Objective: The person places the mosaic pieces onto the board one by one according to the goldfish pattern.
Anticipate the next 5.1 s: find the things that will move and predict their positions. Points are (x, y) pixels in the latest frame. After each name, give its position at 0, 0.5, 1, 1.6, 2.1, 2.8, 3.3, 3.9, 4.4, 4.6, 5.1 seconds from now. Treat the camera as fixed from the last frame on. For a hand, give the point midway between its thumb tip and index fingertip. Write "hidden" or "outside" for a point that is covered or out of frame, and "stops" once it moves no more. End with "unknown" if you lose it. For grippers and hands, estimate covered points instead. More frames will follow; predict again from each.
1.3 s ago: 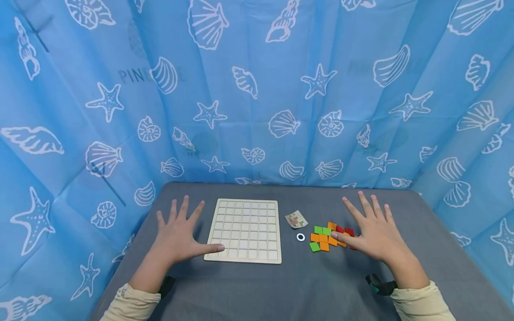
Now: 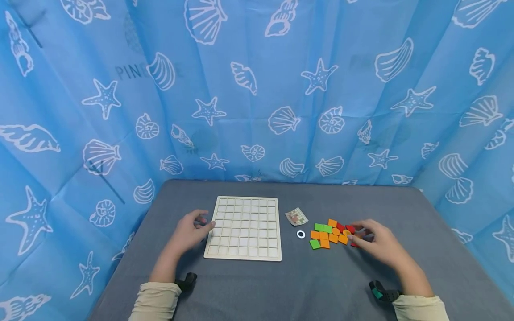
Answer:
right hand: (354, 232) (364, 239) (370, 247) (370, 247) (370, 248) (370, 246) (369, 247) (357, 242) (322, 243) (321, 244) (319, 246)

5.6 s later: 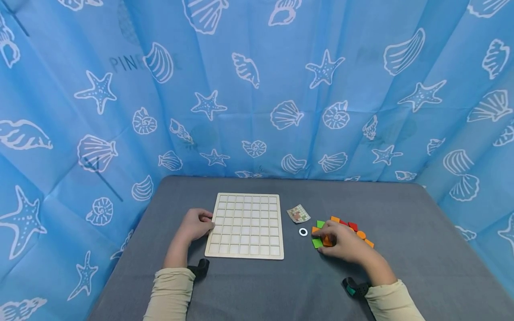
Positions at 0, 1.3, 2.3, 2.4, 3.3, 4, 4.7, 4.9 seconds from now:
green square tile: (317, 243) (292, 223) (272, 214) stops
right hand: (320, 244) (295, 225) (275, 215) (276, 215) (277, 214) (312, 207) (325, 224) (325, 224)

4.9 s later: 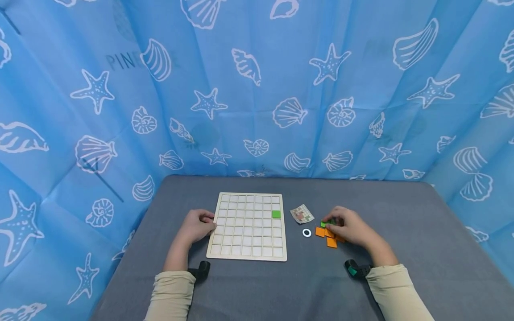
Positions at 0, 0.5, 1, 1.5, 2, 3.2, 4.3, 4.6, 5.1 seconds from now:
green square tile: (324, 225) (325, 222) (325, 220) (323, 220) (298, 211) (267, 214) stops
right hand: (330, 225) (329, 223) (328, 221) (326, 221) (302, 213) (269, 214) (311, 218) (323, 222) (332, 225)

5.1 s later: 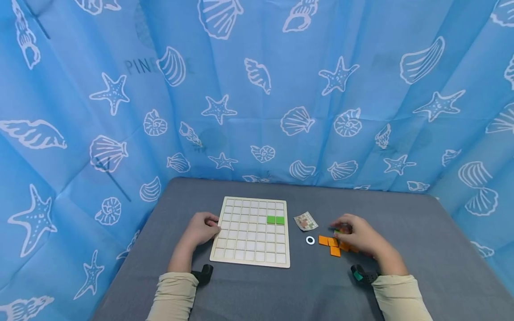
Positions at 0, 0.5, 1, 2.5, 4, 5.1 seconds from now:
green square tile: (337, 233) (338, 234) (338, 234) (312, 219) (271, 213) (271, 212)
right hand: (336, 232) (341, 237) (339, 237) (316, 221) (272, 212) (290, 208)

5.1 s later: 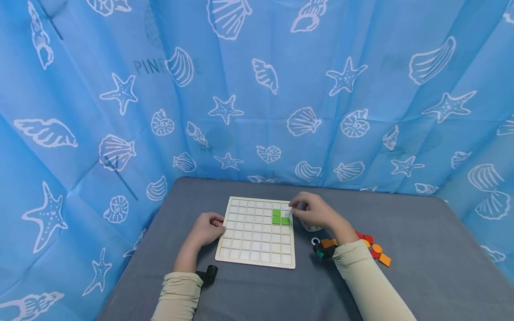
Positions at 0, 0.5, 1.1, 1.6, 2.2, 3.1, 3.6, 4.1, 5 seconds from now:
orange square tile: (385, 259) (385, 259) (385, 259) (385, 258) (384, 258) (365, 245) (304, 228) (269, 226) (266, 226)
right hand: (296, 209) (345, 211) (388, 241) (391, 255) (387, 258) (366, 247) (306, 231) (271, 228) (269, 229)

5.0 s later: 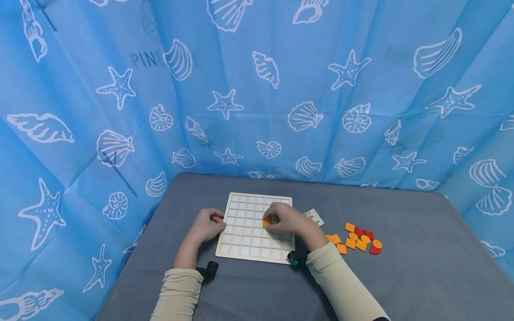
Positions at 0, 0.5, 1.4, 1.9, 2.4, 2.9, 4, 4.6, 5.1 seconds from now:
orange square tile: hidden hidden (329, 239) (328, 240) (305, 224) (270, 232) stops
right hand: (269, 225) (288, 223) (331, 241) (330, 242) (308, 228) (274, 235) (269, 234) (268, 231) (277, 230)

